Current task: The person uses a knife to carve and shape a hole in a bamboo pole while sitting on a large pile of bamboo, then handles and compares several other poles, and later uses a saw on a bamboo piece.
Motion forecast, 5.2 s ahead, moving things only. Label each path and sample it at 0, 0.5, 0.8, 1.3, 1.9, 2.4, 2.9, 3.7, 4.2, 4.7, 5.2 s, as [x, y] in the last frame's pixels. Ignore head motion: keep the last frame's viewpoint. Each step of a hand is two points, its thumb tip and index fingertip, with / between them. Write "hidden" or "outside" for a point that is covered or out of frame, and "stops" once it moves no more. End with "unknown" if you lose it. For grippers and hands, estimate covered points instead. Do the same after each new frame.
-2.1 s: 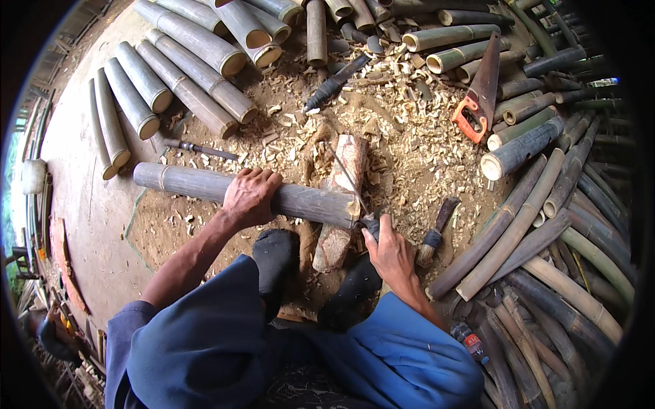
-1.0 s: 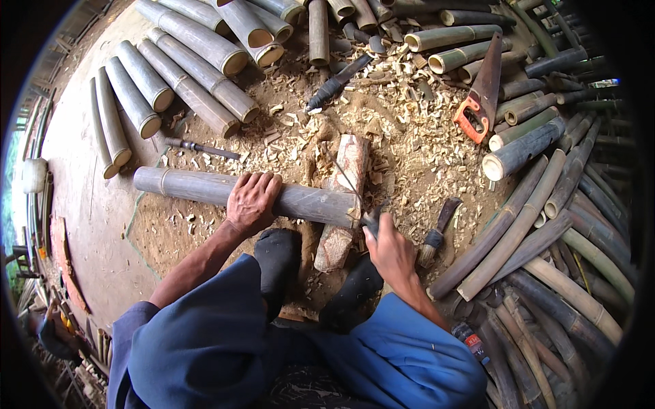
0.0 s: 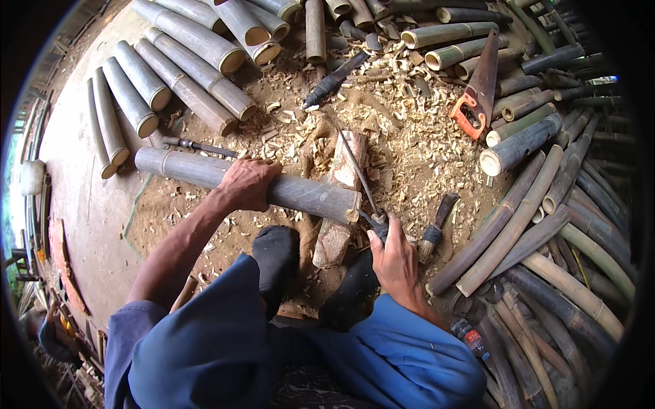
long knife with dark handle: [364, 184] [355, 180] [354, 187] [359, 186] [360, 186] [356, 180] [356, 176] [355, 168] [374, 186] [364, 180] [367, 189]
right hand: [372, 233]/[388, 212] [362, 235]/[376, 219] [365, 229]/[378, 218] stops

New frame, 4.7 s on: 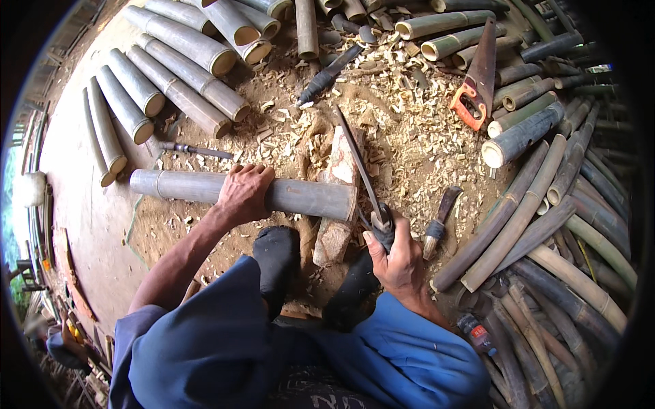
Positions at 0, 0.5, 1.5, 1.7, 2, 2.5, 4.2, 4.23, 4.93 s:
thick gray bamboo pole: [244, 191] [246, 191] [243, 195] [244, 196] [244, 196] [244, 200] [244, 203] [243, 205] [249, 206]
left hand: [267, 203]/[268, 181] [272, 201]/[270, 180] [267, 196]/[269, 177] [266, 197]/[268, 176] [268, 210]/[269, 181] [270, 209]/[271, 186] [261, 215]/[263, 192] [262, 215]/[264, 191] [266, 212]/[267, 192]

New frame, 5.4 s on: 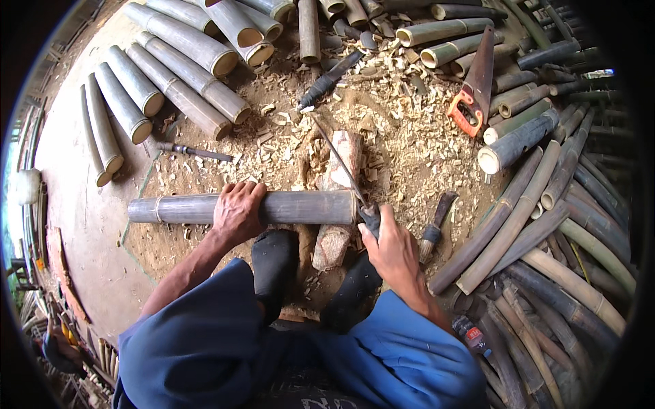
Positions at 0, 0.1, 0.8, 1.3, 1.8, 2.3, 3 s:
long knife with dark handle: [351, 179] [356, 168] [353, 179] [359, 172] [364, 177] [361, 192] [389, 160]
right hand: [367, 229]/[382, 218] [368, 228]/[383, 215] [374, 225]/[388, 215] [371, 227]/[387, 217] [372, 229]/[385, 216] [375, 227]/[386, 214] [380, 201]/[394, 193]

